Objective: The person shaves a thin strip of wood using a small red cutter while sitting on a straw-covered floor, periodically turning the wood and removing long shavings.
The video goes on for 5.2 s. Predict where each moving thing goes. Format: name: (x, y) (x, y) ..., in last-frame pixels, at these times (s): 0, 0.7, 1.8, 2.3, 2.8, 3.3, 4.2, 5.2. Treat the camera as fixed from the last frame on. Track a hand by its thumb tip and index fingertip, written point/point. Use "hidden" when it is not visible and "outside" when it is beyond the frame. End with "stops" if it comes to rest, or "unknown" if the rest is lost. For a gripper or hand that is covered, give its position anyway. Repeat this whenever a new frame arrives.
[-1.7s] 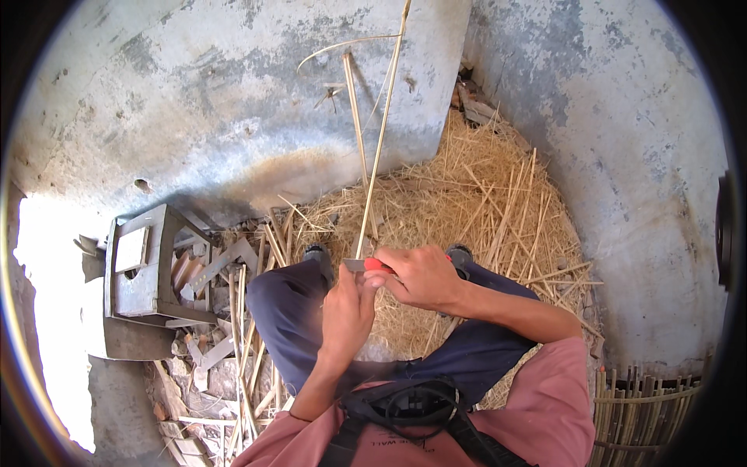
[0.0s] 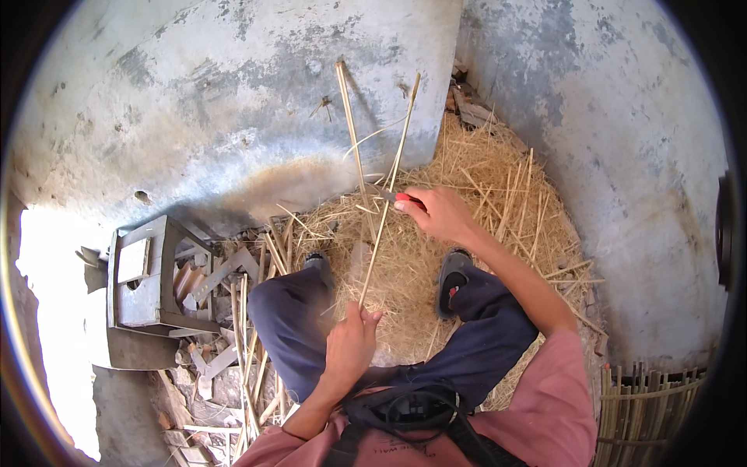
long flat wood strip: (376, 248) (387, 285) (351, 234) (380, 242) (391, 236) (387, 235) (380, 214) (395, 211)
red utility cutter: (405, 200) (439, 167) (428, 229) (412, 213) (432, 193) (423, 205) (399, 245) (405, 234)
left hand: (375, 313)/(359, 319) (365, 355)/(354, 355) (334, 308)/(339, 310) (355, 310)/(357, 307) (366, 314)/(368, 316) (383, 269)/(382, 262) (391, 264)/(380, 251) (382, 285)/(378, 290)
right hand: (398, 207)/(408, 205) (434, 167)/(440, 171) (417, 241)/(431, 238) (404, 219)/(390, 197) (404, 212)/(400, 199) (398, 223)/(392, 209) (386, 256)/(391, 241) (401, 244)/(399, 237)

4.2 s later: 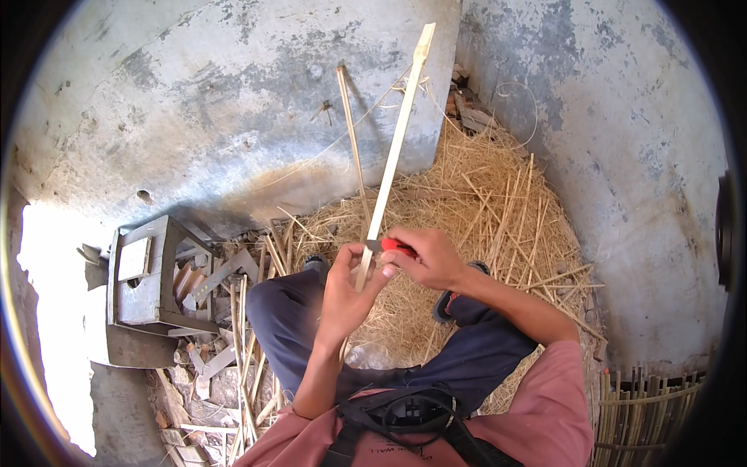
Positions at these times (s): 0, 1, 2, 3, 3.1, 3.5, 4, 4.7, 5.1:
long flat wood strip: (378, 216) (393, 213) (380, 193) (377, 191) (378, 193) (379, 209) (373, 226) (370, 244) (375, 263)
red utility cutter: (397, 246) (403, 236) (379, 267) (382, 255) (386, 247) (399, 225) (402, 216) (411, 196) (433, 167)
left hand: (389, 265)/(378, 253) (379, 286)/(375, 292) (375, 273)/(359, 272) (370, 271)/(358, 276) (368, 273)/(358, 278) (367, 284)/(356, 291) (362, 294)/(352, 302) (355, 310)/(345, 316) (358, 328)/(349, 333)
right hand: (384, 257)/(389, 243) (398, 245)/(397, 239) (372, 279)/(384, 268) (375, 266)/(388, 257) (378, 256)/(392, 248) (389, 235)/(402, 230) (393, 225)/(403, 221) (403, 203)/(411, 199) (424, 171)/(428, 174)

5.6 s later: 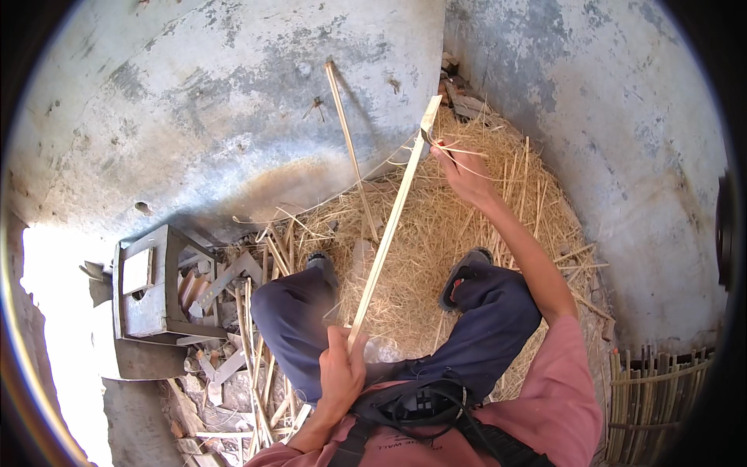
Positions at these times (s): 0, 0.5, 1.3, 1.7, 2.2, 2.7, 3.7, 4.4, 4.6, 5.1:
long flat wood strip: (377, 266) (378, 266) (362, 231) (373, 245) (397, 266) (381, 267) (375, 274) stops
red utility cutter: (442, 148) (444, 148) (426, 214) (483, 137) (466, 162) (430, 180) (423, 204) (423, 195) (428, 188) (428, 185)
left hand: (363, 335)/(351, 339) (360, 332)/(353, 336) (354, 306)/(352, 313) (362, 310)/(361, 316) (371, 338)/(360, 331) (384, 279)/(369, 254) (317, 212)/(345, 215) (329, 307)/(355, 297) (354, 348)/(362, 335) (390, 366)/(386, 332)
right hand: (434, 149)/(437, 148) (442, 143)/(438, 164) (413, 228)/(409, 224) (459, 136)/(459, 113) (441, 152)/(430, 146) (407, 197)/(405, 194) (398, 232)/(388, 213) (397, 205)/(391, 214) (404, 194)/(393, 199) (404, 191)/(392, 192)

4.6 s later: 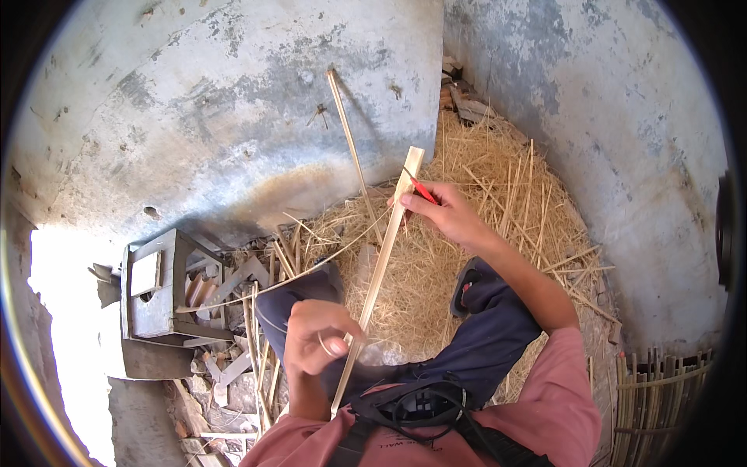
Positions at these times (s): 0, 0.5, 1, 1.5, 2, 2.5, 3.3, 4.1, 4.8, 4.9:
red utility cutter: (425, 191) (426, 189) (429, 203) (429, 201) (434, 193) (436, 195) (422, 220) (409, 247) stops
left hand: (349, 346)/(359, 335) (387, 366)/(384, 332) (390, 235)/(359, 203) (393, 249)/(389, 219) (397, 241)/(390, 223) (389, 235)/(386, 244) (372, 236)/(369, 239) stops
right hand: (401, 199)/(391, 204) (401, 195)/(391, 197) (404, 218)/(389, 197) (397, 213)/(384, 199) (397, 204)/(393, 203) (401, 209)/(390, 198) (421, 223)/(419, 223) (410, 248)/(406, 256) (400, 256)/(408, 250) (400, 257)/(408, 250)

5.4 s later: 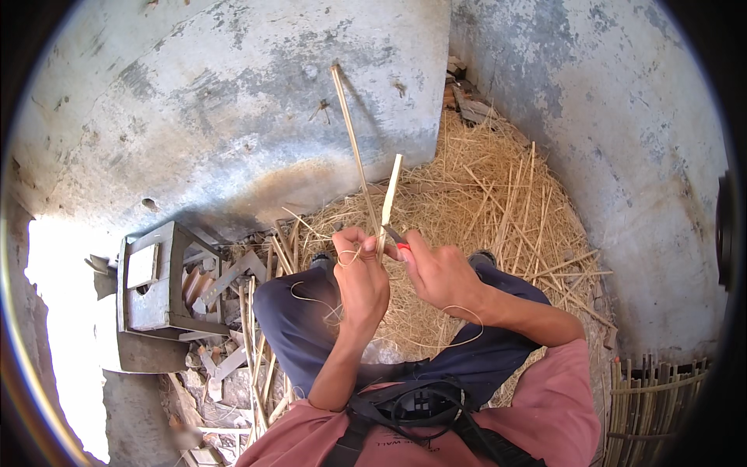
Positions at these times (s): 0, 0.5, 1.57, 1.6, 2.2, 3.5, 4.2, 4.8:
long flat wood strip: (377, 262) (378, 262) (381, 269) (381, 269) (391, 279) (399, 270) stops
red utility cutter: (405, 246) (400, 246) (442, 207) (445, 207) (453, 197) (462, 191) stops
left hand: (368, 233)/(365, 239) (367, 235)/(364, 238) (359, 225)/(361, 234) (360, 226)/(362, 233) (234, 192)/(252, 198) (306, 408)/(323, 389) (318, 392)/(324, 367) (309, 248)/(303, 229)
right hand: (402, 257)/(409, 247) (396, 254)/(405, 245) (419, 211)/(430, 216) (419, 206)/(433, 209) (422, 199)/(437, 188) (434, 185)/(446, 178) (434, 184)/(445, 178) (443, 184)/(445, 174)

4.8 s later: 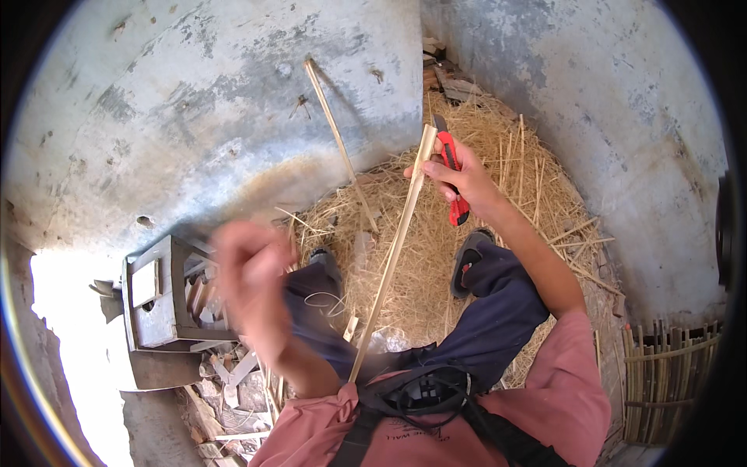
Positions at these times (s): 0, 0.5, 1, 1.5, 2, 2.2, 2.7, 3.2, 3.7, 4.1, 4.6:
red utility cutter: (451, 169) (452, 169) (451, 170) (452, 172) (455, 173) (456, 172) (463, 158) (430, 198) (430, 200) (424, 203) (422, 203)
left hand: (291, 245)/(284, 226) (395, 220)/(392, 214) (397, 201)/(389, 182) (398, 194)/(398, 188) (401, 192)/(404, 190) (401, 190)/(405, 189) (405, 209)/(390, 206) (409, 210)/(377, 206) stops
right hand: (426, 164)/(428, 155) (426, 164)/(426, 154) (423, 169)/(427, 156) (422, 174)/(432, 161) (425, 175)/(429, 157) (424, 175)/(438, 159) (451, 152)/(445, 153) (433, 205)/(428, 184) (432, 210)/(429, 188) (427, 212)/(427, 194) (426, 212)/(424, 194)

